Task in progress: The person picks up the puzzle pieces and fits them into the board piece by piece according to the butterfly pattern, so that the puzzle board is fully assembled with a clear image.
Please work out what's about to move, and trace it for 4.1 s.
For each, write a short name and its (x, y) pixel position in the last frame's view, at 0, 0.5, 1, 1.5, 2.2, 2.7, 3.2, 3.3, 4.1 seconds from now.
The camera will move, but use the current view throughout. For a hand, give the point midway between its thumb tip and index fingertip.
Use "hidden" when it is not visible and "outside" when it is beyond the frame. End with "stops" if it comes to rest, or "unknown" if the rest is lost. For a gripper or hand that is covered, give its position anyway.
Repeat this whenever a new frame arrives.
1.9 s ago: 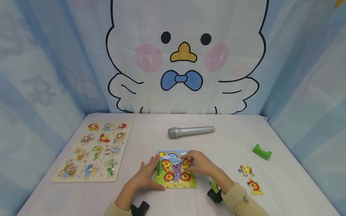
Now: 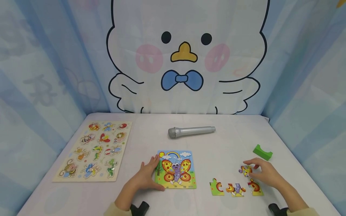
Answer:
yellow upper-wing puzzle piece: (246, 171) (246, 172) (247, 171) (241, 168) (218, 164) (199, 164) (187, 166) stops
right hand: (245, 168) (248, 170) (248, 171) (243, 169) (221, 165) (203, 166) (191, 168) (190, 169) (188, 171)

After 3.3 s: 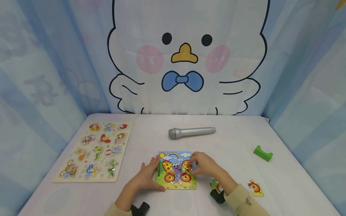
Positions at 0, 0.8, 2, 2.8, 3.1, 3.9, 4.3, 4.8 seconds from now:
green corner puzzle piece: (215, 185) (215, 185) (215, 185) (215, 185) (217, 189) (216, 188) (207, 186) (185, 182)
right hand: (190, 170) (188, 172) (198, 171) (216, 185) (217, 188) (216, 189) (208, 186) (188, 181)

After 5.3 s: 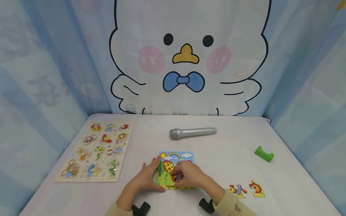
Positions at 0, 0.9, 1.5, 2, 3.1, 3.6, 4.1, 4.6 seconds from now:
purple butterfly-body puzzle piece: (238, 191) (238, 191) (238, 191) (238, 191) (238, 191) (239, 190) (238, 190) (224, 186)
right hand: (173, 179) (166, 180) (168, 178) (179, 176) (225, 183) (235, 190) (237, 190) (223, 186)

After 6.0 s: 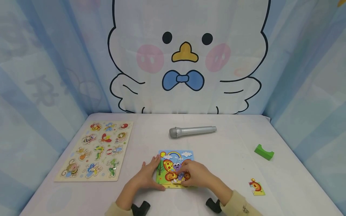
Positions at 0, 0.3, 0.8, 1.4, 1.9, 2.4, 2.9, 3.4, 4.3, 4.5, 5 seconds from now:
orange lower-wing corner puzzle piece: (257, 187) (257, 187) (257, 187) (257, 187) (257, 187) (257, 187) (257, 187) (257, 187) (257, 187) (257, 187) (249, 184)
right hand: (180, 178) (177, 178) (177, 179) (177, 178) (179, 177) (194, 174) (219, 177) (244, 180) (256, 185) (256, 186) (247, 183)

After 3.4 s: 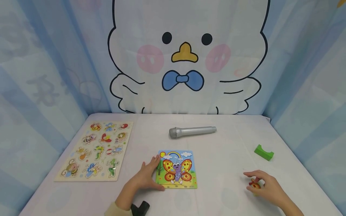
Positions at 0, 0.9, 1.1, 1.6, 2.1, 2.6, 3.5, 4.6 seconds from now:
orange lower-wing corner puzzle piece: (256, 186) (256, 188) (257, 187) (249, 184) (225, 178) (201, 176) (188, 177) hidden
right hand: (244, 180) (256, 186) (255, 186) (247, 183) (223, 177) (200, 174) (187, 177) unknown

